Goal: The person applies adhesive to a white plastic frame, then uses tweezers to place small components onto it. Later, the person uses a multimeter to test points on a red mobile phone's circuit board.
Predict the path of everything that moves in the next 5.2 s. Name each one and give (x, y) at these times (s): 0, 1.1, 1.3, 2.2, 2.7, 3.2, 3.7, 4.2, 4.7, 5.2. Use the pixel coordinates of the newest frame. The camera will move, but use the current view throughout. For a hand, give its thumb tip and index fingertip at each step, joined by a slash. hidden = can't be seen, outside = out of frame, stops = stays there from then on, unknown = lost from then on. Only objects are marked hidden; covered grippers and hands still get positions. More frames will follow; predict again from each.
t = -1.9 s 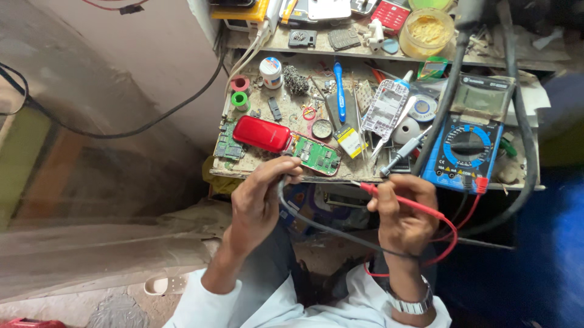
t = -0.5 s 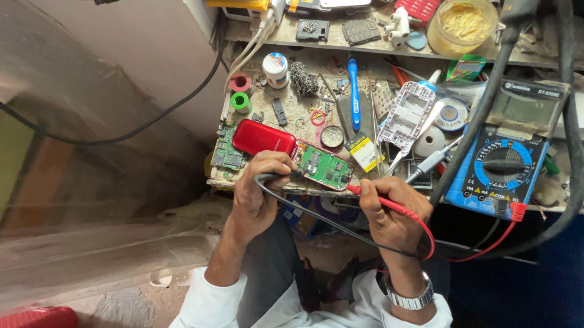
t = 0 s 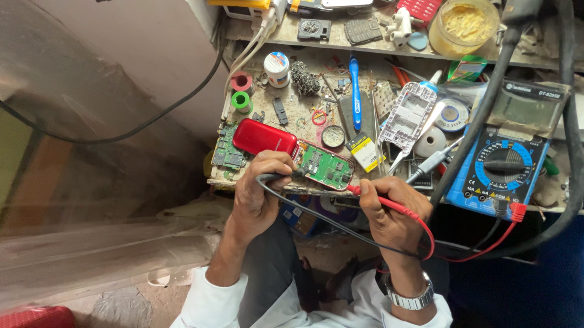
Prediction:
red multimeter probe: (381, 200) (381, 200) (381, 200) (382, 201) (381, 200) (369, 204) (385, 200) stops
black multimeter probe: (282, 175) (282, 175) (282, 175) (282, 175) (281, 175) (295, 183) (279, 172) stops
left hand: (288, 173)/(287, 167) (288, 174)/(286, 168) (289, 174)/(286, 168) (289, 174)/(285, 169) (287, 174)/(283, 168) (292, 190)/(294, 179) (289, 173)/(283, 165) stops
right hand: (361, 181)/(367, 190) (360, 181)/(367, 189) (360, 180)/(367, 188) (361, 181)/(366, 188) (361, 180)/(365, 189) (344, 203)/(352, 188) (364, 184)/(369, 188) (360, 183)/(363, 187) stops

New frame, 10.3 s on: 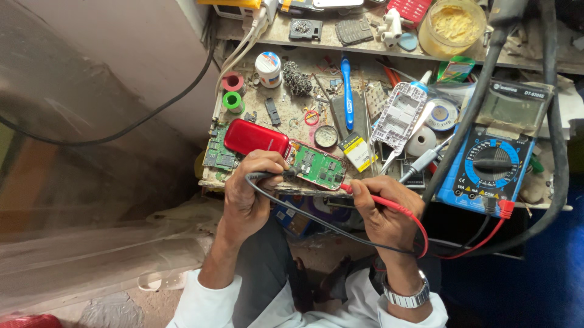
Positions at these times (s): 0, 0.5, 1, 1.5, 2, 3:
red multimeter probe: (375, 199) (378, 206) (374, 207) (374, 207) (374, 206) (351, 256)
black multimeter probe: (274, 174) (272, 175) (269, 175) (268, 174) (269, 174) (337, 253)
left hand: (281, 174)/(277, 168) (279, 174)/(273, 168) (278, 174)/(271, 167) (277, 174)/(272, 167) (277, 173)/(272, 166) (324, 273)/(326, 259)
right hand: (353, 182)/(356, 184) (360, 184)/(365, 196) (358, 185)/(361, 197) (357, 185)/(360, 196) (357, 183)/(360, 197) (342, 248)/(335, 236)

